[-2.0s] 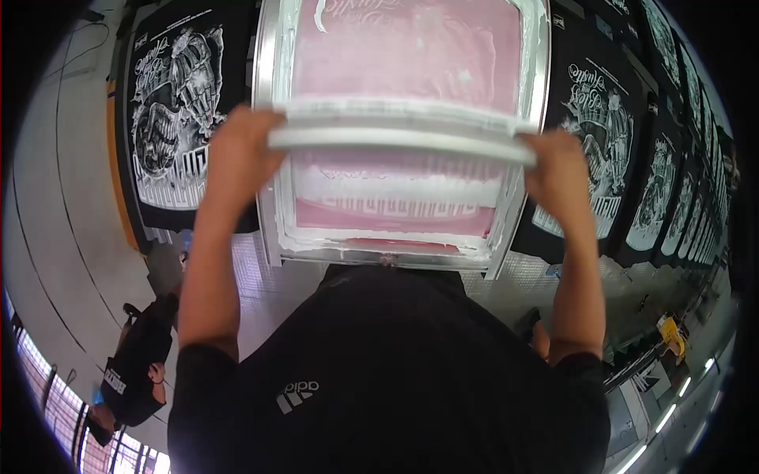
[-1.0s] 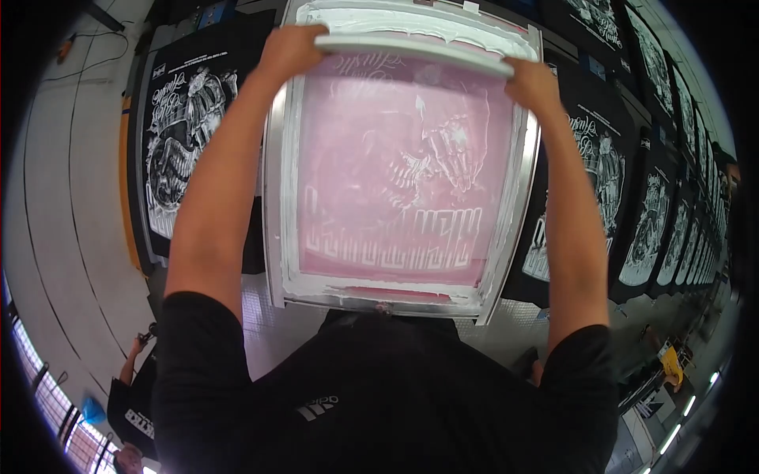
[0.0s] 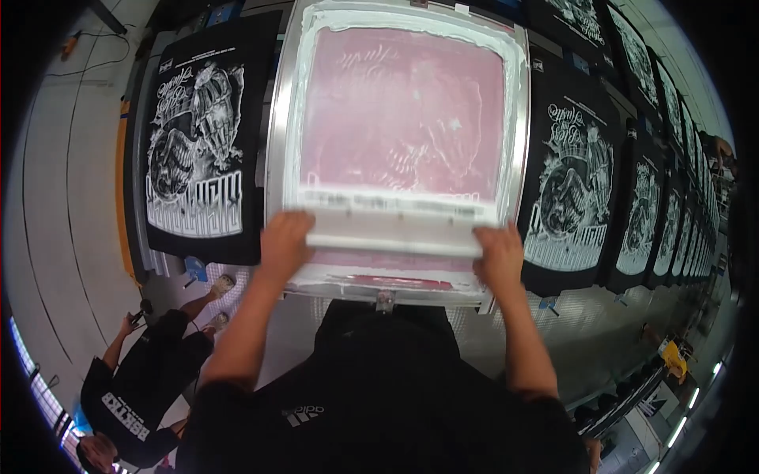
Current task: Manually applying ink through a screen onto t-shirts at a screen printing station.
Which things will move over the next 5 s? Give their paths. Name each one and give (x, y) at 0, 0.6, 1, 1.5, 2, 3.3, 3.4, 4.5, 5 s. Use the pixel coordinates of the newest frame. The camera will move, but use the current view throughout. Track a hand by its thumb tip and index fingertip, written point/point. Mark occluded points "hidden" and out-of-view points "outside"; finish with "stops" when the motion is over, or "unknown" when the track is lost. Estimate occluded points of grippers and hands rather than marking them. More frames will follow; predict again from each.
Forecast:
aluminum squeegee: (395, 231) outside (403, 5) (380, 41) (375, 295) (581, 277) (582, 277) (566, 255) (559, 243)
metal-framed pink printing screen: (398, 142) (398, 142) (395, 140) (392, 163) (392, 155) (593, 223) (597, 226) (571, 193) (565, 191)
left hand: (303, 241)/(310, 222) outside (373, 320)/(365, 321) (387, 312)/(384, 318) (385, 297)/(382, 293) (505, 278)/(495, 261) (514, 277)/(503, 260) (492, 253)/(480, 241) (489, 245)/(476, 232)
right hand: (483, 254)/(478, 231) (506, 32)/(492, 18) (499, 29)/(495, 15) (462, 64)/(440, 43) (425, 313)/(411, 297) (629, 316)/(635, 300) (631, 317)/(636, 301) (616, 271)/(618, 258) (609, 265)/(611, 253)

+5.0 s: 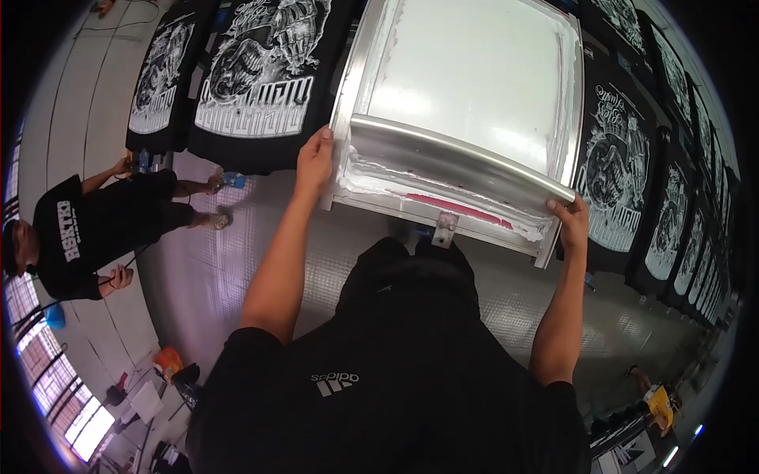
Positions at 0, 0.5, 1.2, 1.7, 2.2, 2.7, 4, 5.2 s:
aluminum squeegee: (463, 162) (463, 158) (457, 157) (465, 163) (448, 204) (490, 42) (459, 169) (441, 211)
left hand: (329, 130)/(333, 128) (330, 127)/(334, 126) (321, 125)/(328, 126) (334, 129)/(334, 127) (373, 175)/(371, 148) (401, 21)/(403, 10) (367, 164)/(378, 142) (346, 208)/(359, 188)
right hand: (550, 205)/(554, 191) (551, 204)/(555, 190) (547, 203)/(551, 188) (550, 208)/(553, 194) (544, 243)/(542, 224) (574, 86)/(569, 75) (537, 211)/(532, 187) (521, 251)/(516, 229)

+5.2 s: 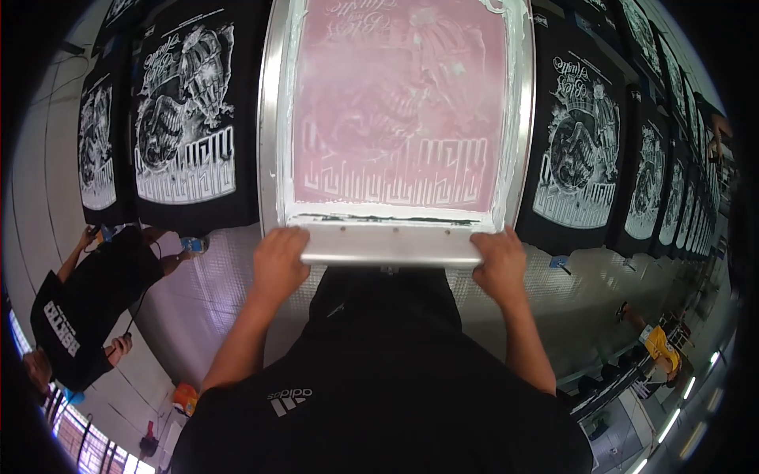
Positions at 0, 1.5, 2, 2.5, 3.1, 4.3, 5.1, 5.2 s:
aluminum squeegee: (393, 244) (391, 237) outside outside (384, 60) (436, 209) (570, 211) (568, 210)
metal-framed pink printing screen: (397, 104) (397, 104) (397, 104) (400, 94) (396, 101) (431, 103) (567, 145) (564, 143)
left hand: (300, 260)/(306, 240) (303, 244)/(309, 224) outside (363, 241)/(351, 248) (392, 271)/(383, 280) (253, 203)/(257, 191) (498, 206)/(486, 196) (496, 205)/(485, 194)
right hand: (485, 262)/(475, 243) (480, 249)/(475, 228) (505, 21)/(495, 6) outside (475, 72)/(451, 54) (525, 224)/(527, 201) (624, 231)/(625, 219) (621, 230)/(622, 218)

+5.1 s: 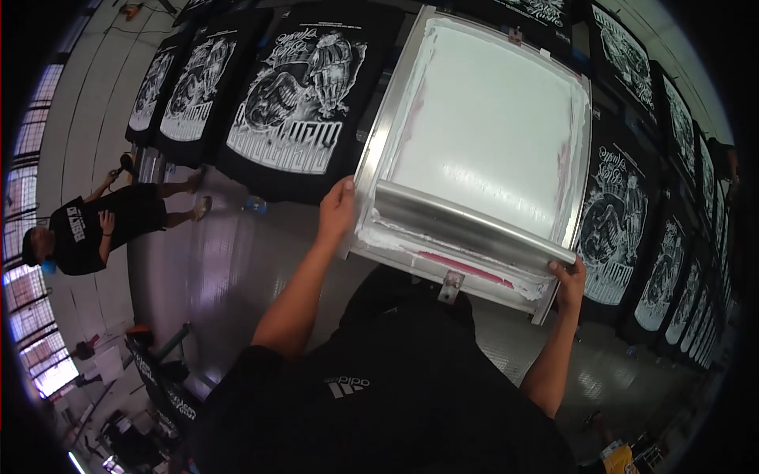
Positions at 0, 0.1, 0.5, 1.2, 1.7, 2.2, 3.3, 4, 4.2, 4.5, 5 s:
aluminum squeegee: (472, 228) (470, 227) (463, 221) (473, 216) (453, 268) (509, 105) (444, 273) (509, 64) (514, 86) (451, 268) (473, 196)
left hand: (349, 182)/(354, 179) (350, 183)/(355, 179) (344, 172)/(352, 170) (354, 173)/(356, 169) (385, 241)/(388, 224) (437, 76)/(440, 65) (367, 259)/(377, 245) (450, 51)/(450, 37) (442, 67)/(438, 56) (366, 245)/(382, 231) (394, 180)/(407, 164)
right hand: (552, 267)/(558, 254) (548, 266)/(554, 254) (542, 259)/(548, 246) (544, 263)/(550, 250) (531, 299)/(529, 281) (578, 145)/(577, 139) (514, 312)/(511, 294) (571, 107)/(567, 97) (577, 134)/(571, 120) (522, 299)/(518, 279) (538, 238)/(538, 218)

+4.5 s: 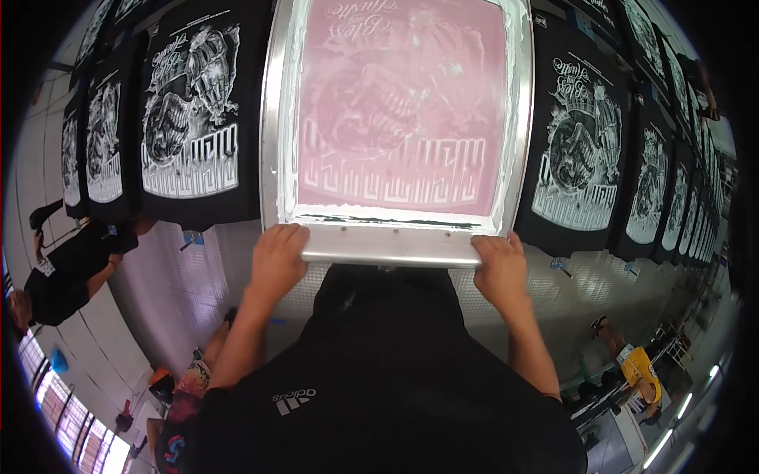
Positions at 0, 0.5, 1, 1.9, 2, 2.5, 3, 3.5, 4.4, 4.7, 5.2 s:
aluminum squeegee: (393, 245) (397, 155) outside (399, 142) (406, 57) outside outside (394, 141) (380, 203) (469, 219) (570, 230)
metal-framed pink printing screen: (398, 104) (398, 104) (398, 104) (398, 104) (398, 104) (398, 104) (399, 107) (402, 103) (378, 97) (455, 113) (560, 148)
left hand: (297, 248)/(306, 230) (305, 166)/(311, 145) outside (304, 153)/(313, 131) (315, 65)/(321, 47) outside (396, 272)/(383, 278) (400, 263)/(397, 259) (227, 199)/(230, 195) (310, 208)/(310, 198) (486, 217)/(475, 204)
right hand: (487, 256)/(476, 235) (491, 180)/(485, 158) (511, 17)/(498, 4) (492, 171)/(485, 148) (500, 92)/(493, 73) outside outside (474, 158)/(458, 140) (481, 221)/(483, 204) (556, 240)/(559, 221) (619, 250)/(621, 238)

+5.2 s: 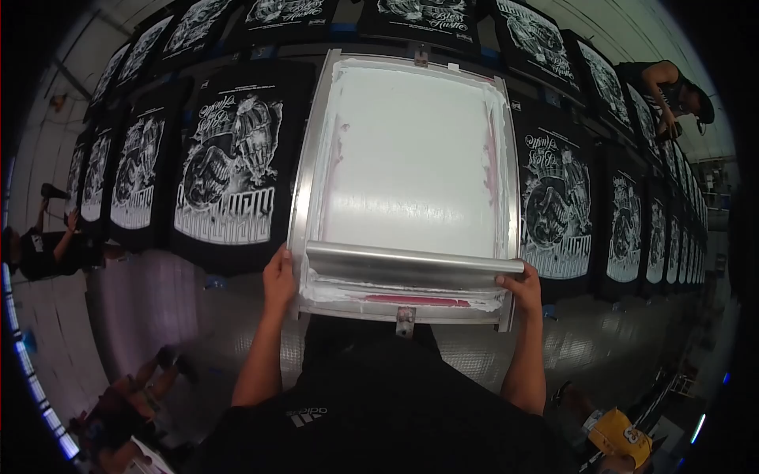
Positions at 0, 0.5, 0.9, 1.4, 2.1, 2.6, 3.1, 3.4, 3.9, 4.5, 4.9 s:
aluminum squeegee: (412, 265) (409, 246) (412, 250) (413, 232) (410, 166) (405, 294) (411, 158) (414, 72) (400, 293) (412, 133) (413, 117)
left hand: (285, 251)/(288, 243) (290, 230)/(291, 225) (299, 240)/(294, 233) (333, 221)/(332, 211) (333, 176)/(338, 157) (326, 302)/(330, 285) (335, 164)/(341, 147) (355, 81)/(350, 69) (324, 298)/(329, 282) (341, 133)/(346, 117) (339, 124)/(335, 111)
right hand: (497, 281)/(502, 266) (491, 263)/(494, 251) (491, 270)/(495, 258) (498, 253)/(491, 243) (486, 185)/(480, 172) (484, 308)/(476, 291) (484, 179)/(478, 163) (486, 97)/(476, 86) (481, 304)/(473, 288) (484, 155)/(478, 138) (497, 145)/(488, 132)

